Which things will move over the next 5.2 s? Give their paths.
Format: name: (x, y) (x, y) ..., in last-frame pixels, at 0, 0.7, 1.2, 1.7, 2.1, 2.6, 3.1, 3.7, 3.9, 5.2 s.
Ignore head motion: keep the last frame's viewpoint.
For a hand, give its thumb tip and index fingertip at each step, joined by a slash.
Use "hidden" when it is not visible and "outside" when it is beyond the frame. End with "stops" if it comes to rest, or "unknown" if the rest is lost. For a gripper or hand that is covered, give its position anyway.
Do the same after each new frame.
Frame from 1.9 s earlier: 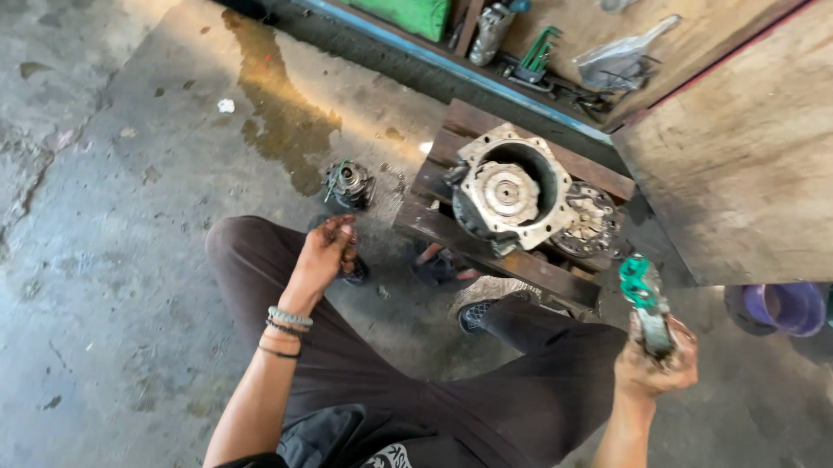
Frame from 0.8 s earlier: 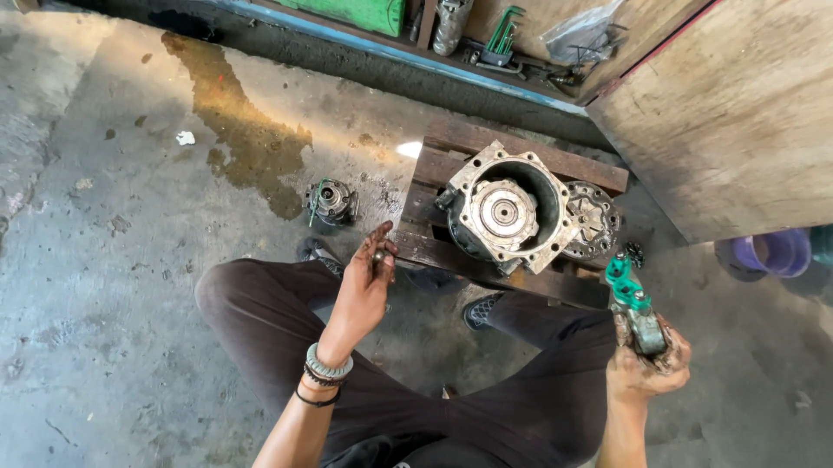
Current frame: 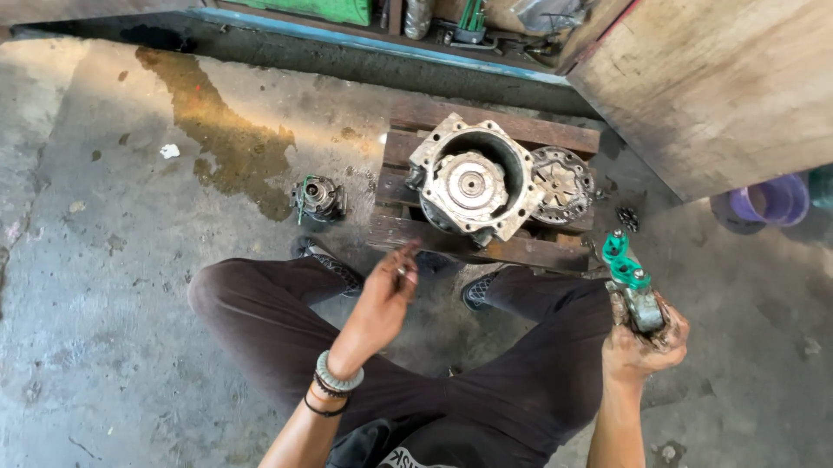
round metal compressor cover with green port caps: (633, 283) (655, 317) (677, 311) (731, 311) (724, 317) (674, 293) (666, 298) stops
small metal bolt: (401, 272) (489, 305) (492, 294) (517, 294) (516, 290) (512, 281) (517, 285) (514, 285) stops
left hand: (412, 280)/(425, 263) (501, 311)/(511, 299) (504, 280)/(496, 298) (519, 296)/(517, 295) (517, 294)/(514, 289) (513, 285)/(505, 283) (513, 289)/(515, 277) (510, 287)/(505, 286) stops
right hand: (623, 312)/(659, 304) (628, 316)/(675, 334) (655, 314)/(708, 336) (711, 316)/(757, 338) (703, 322)/(747, 341) (658, 301)/(695, 312) (650, 305)/(682, 313) (643, 304)/(674, 313) stops

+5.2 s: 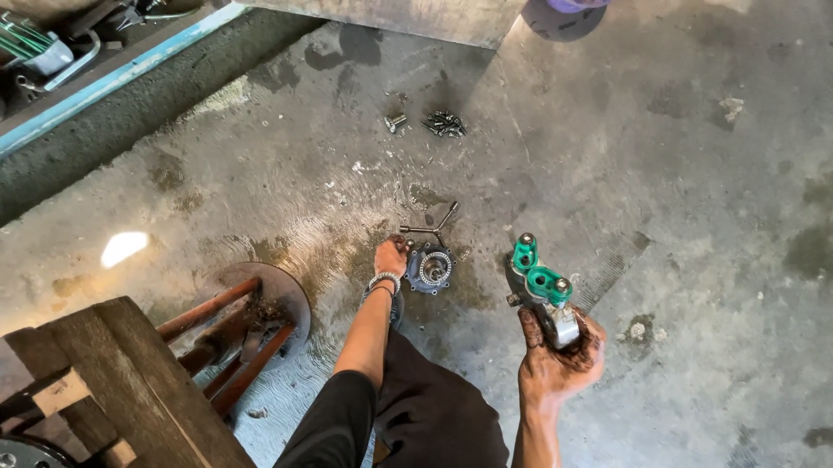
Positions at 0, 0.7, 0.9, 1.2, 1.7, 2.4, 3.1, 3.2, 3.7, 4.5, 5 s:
round metal compressor cover with green port caps: (544, 292) (551, 292) (553, 297) (561, 312) (611, 397) outside outside outside outside outside outside
left hand: (403, 254)/(397, 252) (403, 255)/(396, 252) (402, 258)/(393, 254) (389, 246)/(389, 243) (397, 239)/(391, 236) outside/(379, 431) outside outside outside outside outside
right hand: (525, 316)/(569, 314) (532, 314)/(577, 312) (534, 321)/(581, 319) (542, 343)/(593, 342) (596, 431)/(655, 436) outside outside outside outside outside outside

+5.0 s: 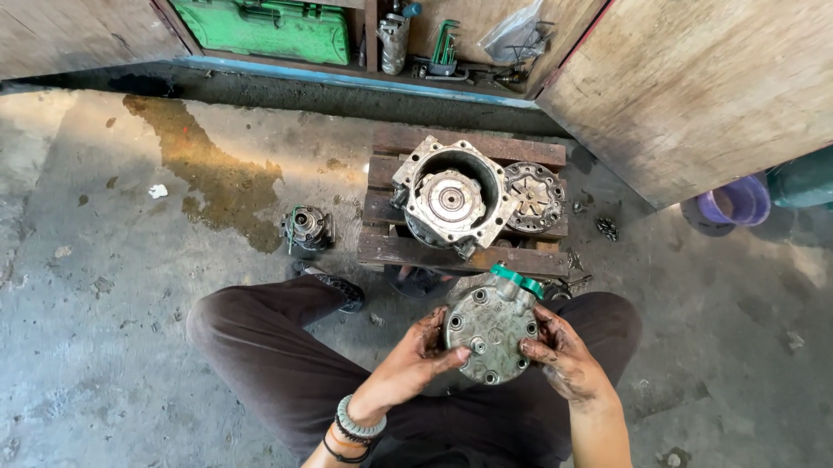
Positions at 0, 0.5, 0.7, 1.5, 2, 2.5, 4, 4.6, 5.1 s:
round metal compressor cover with green port caps: (492, 330) (454, 334) (423, 332) (386, 329) (382, 330) (379, 326) (372, 328) stops
metal compressor cylinder housing: (453, 196) (453, 196) (453, 196) (451, 191) (457, 187) (461, 187) (477, 186) (499, 189) (516, 190)
left hand: (470, 355)/(478, 322) (447, 363)/(442, 312) (416, 359)/(409, 311) (379, 352)/(370, 313) (373, 352)/(365, 313) (369, 348)/(363, 314) (361, 351)/(353, 312) stops
right hand: (530, 351)/(530, 310) (503, 356)/(488, 320) (520, 309)/(524, 260) (471, 239)/(461, 222) (486, 234)/(467, 204) (484, 227)/(474, 200) (498, 195)/(510, 175) (571, 166)/(554, 164) (580, 182)/(563, 167)

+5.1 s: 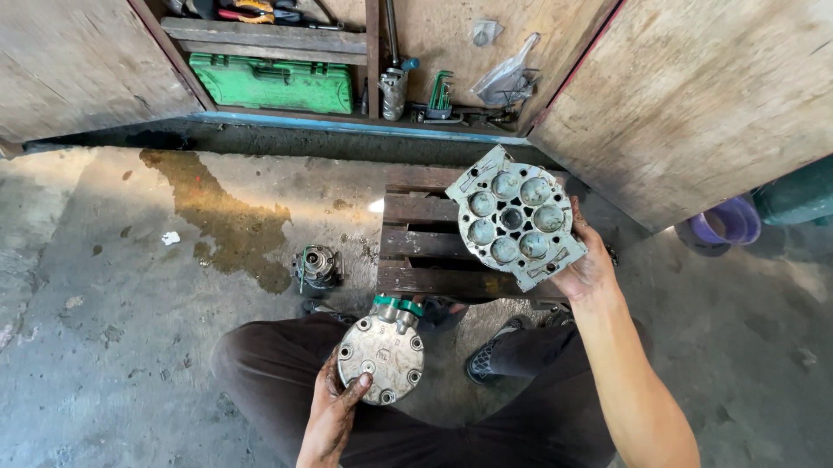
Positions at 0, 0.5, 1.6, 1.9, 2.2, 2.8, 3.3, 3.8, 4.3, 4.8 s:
round metal compressor cover with green port caps: (380, 356) (394, 312) (420, 254) (420, 255) (420, 248) stops
metal compressor cylinder housing: (514, 218) (529, 223) (523, 226) (517, 227) (516, 236) (492, 261) (492, 270) (488, 272) (502, 288) (558, 270)
left hand: (372, 380)/(362, 339) (383, 336)/(373, 299) (417, 264)/(383, 245) (413, 264)/(382, 251) (444, 251)/(400, 225) (453, 265)/(438, 244) (443, 281)/(432, 249) (442, 278)/(438, 249) (454, 294)/(439, 253) (515, 270)/(487, 228)
right hand: (573, 209)/(556, 196) (584, 213)/(560, 206) (585, 227)/(566, 216) (580, 219)/(558, 218) (572, 227)/(554, 223) (554, 257)/(543, 264) (571, 291)/(557, 294) (599, 347)/(582, 347) (632, 355)/(609, 352) (617, 242)/(588, 238)

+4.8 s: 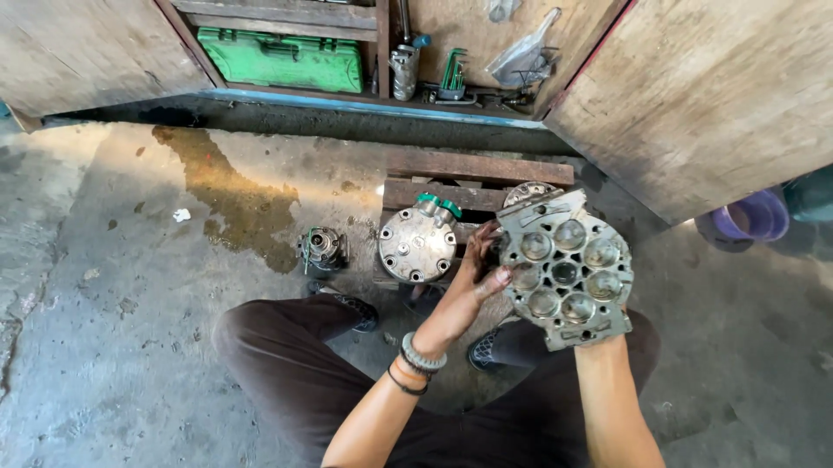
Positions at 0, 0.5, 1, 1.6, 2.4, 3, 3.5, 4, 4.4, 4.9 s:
metal compressor cylinder housing: (564, 270) (562, 229) (529, 241) (511, 257) (603, 227) (577, 228) (550, 248) (591, 244) (592, 250) (546, 276)
left hand: (517, 272)/(491, 224) (476, 310)/(469, 276) (520, 311)/(493, 250) (455, 284)/(474, 277) (465, 302)/(435, 244) (452, 271)/(412, 206) (456, 271)/(403, 206) (455, 270)/(400, 204) (453, 269)/(399, 205) (506, 318)/(482, 256)
right hand: (629, 242)/(597, 237) (638, 238)/(605, 226) (553, 259)/(575, 250) (494, 309)/(496, 295) (613, 244)/(644, 251) (578, 257)/(612, 268) (587, 243)/(598, 264) (645, 216)/(620, 237) (605, 232)/(587, 242) (575, 298)/(563, 295)

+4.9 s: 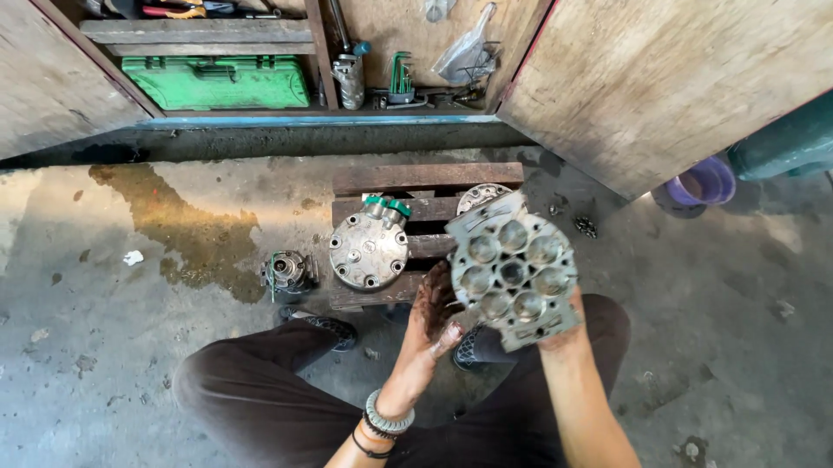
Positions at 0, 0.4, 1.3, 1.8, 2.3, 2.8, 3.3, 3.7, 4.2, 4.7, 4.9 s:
metal compressor cylinder housing: (513, 272) (419, 326) (432, 296) (435, 295) (432, 297) (437, 304) (457, 302) (431, 313) (400, 322) stops
round valve plate with star-shaped reed: (483, 203) (483, 203) (483, 203) (483, 203) (483, 203) (483, 203) (483, 203) (483, 203) (491, 226) stops
left hand: (466, 328)/(440, 265) (377, 369)/(376, 302) (392, 329)/(374, 281) (395, 327)/(381, 276) (393, 328)/(379, 281) (388, 334)/(379, 288) (415, 331)/(403, 282) (385, 333)/(403, 307) (350, 342)/(367, 318) (355, 340)/(371, 311) (358, 340)/(373, 307)
right hand: (543, 291)/(531, 289) (542, 324)/(529, 312) (490, 299)/(458, 270) (488, 293)/(464, 264) (494, 290)/(472, 272) (514, 322)/(470, 262) (504, 316)/(496, 270) (544, 268)/(528, 238) (489, 245)/(533, 230) stops

